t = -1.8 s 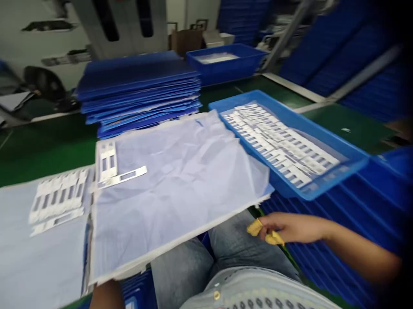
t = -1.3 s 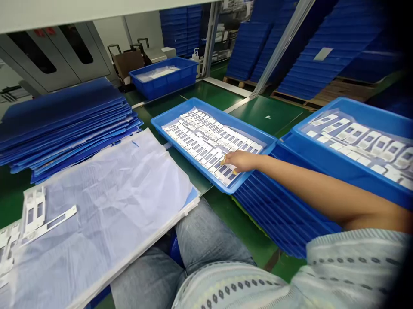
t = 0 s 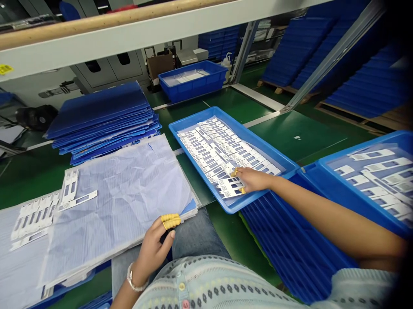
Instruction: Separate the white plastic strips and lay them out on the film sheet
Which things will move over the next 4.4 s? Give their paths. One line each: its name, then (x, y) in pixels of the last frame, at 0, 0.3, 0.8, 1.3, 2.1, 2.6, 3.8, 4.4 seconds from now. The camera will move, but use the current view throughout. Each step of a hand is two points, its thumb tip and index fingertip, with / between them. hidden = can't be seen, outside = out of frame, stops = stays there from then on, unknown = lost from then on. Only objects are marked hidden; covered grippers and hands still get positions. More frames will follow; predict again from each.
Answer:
pair of white plastic strips: (231, 190) (234, 180) (146, 214) (98, 250) (76, 220) (50, 233) (11, 264) (59, 240)
pair of white plastic strips: (226, 182) (230, 170) (141, 199) (94, 232) (62, 237) (31, 251) outside (40, 262)
left hand: (172, 232)/(180, 221) (177, 228)/(182, 217) (115, 199)/(148, 176) (103, 214)/(104, 204) (77, 233)/(91, 200) (53, 250)/(78, 199) (26, 282)/(56, 233) (54, 259)/(64, 225)
right hand: (243, 189)/(231, 178) (241, 183)/(233, 170) (161, 209)/(150, 192) (114, 243)/(103, 222) (109, 226)/(103, 205) (104, 250)/(96, 210) unknown

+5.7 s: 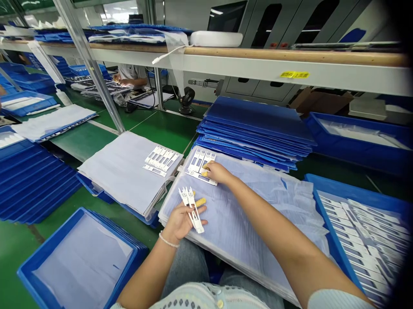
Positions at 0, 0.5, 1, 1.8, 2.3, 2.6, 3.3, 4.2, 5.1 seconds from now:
pair of white plastic strips: (192, 209) (194, 202) (207, 208) (243, 223) (243, 224) (247, 227) (241, 227) (217, 165) (222, 164)
right hand: (204, 174)/(203, 169) (199, 189)/(194, 180) (191, 248)/(179, 230) (261, 268)/(258, 249) (274, 276)/(268, 250) (275, 279)/(275, 255) (253, 271)/(240, 261) (213, 177)/(212, 171) (247, 189)/(244, 178)

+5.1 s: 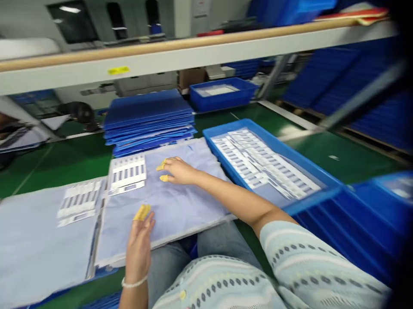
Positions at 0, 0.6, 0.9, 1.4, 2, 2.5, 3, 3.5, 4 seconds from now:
pair of white plastic strips: (257, 181) (257, 181) (256, 182) (257, 181) (250, 174) (185, 211) (172, 216) (175, 217) (167, 223)
pair of white plastic strips: (250, 173) (251, 173) (250, 173) (252, 173) (249, 161) (193, 194) (189, 201) (194, 202) (186, 209)
left hand: (150, 219)/(146, 209) (194, 214)/(191, 205) (201, 212)/(197, 204) (208, 208)/(203, 200) (228, 211)/(218, 188) (189, 206)/(188, 188) (173, 218)/(180, 180) (172, 225)/(188, 180) (170, 232)/(187, 187)
right hand: (163, 178)/(158, 170) (260, 183)/(247, 170) (258, 182)/(245, 173) (259, 183)/(249, 175) (245, 179)/(240, 164) (193, 210)/(189, 195) (216, 219)/(203, 190) (224, 228)/(210, 195) (230, 224)/(220, 193)

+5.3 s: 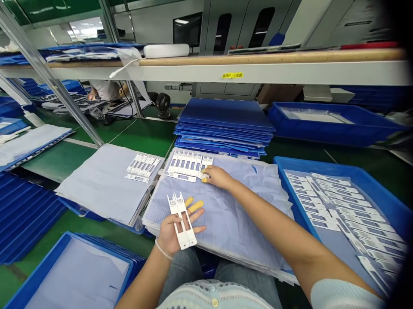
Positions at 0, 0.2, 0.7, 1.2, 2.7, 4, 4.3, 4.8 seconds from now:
pair of white plastic strips: (182, 221) (181, 221) (182, 223) (183, 221) (218, 214) (223, 210) (226, 211) (226, 209)
left hand: (182, 220)/(191, 197) (182, 221)/(189, 197) (182, 222)/(190, 198) (183, 212)/(193, 196) (225, 226)/(232, 202) (230, 218)/(228, 182) (233, 220)/(234, 181) (241, 221)/(241, 180)
right hand: (204, 180)/(201, 174) (204, 181)/(200, 174) (205, 179)/(200, 172) (205, 180)/(201, 167) (226, 249)/(222, 214) (234, 272)/(220, 255) (255, 254)/(262, 234) (240, 253)/(228, 238)

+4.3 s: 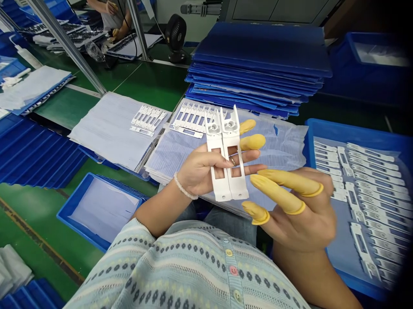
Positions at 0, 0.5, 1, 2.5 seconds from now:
pair of white plastic strips: (226, 158) (228, 157) (245, 148) (239, 150)
left hand: (232, 166)/(247, 124) (242, 167)/(257, 124) (241, 167)/(252, 150) (223, 158)/(245, 146)
right hand: (247, 199)/(265, 178) (231, 198)/(222, 183) (237, 183)/(233, 171) (237, 193)/(251, 165)

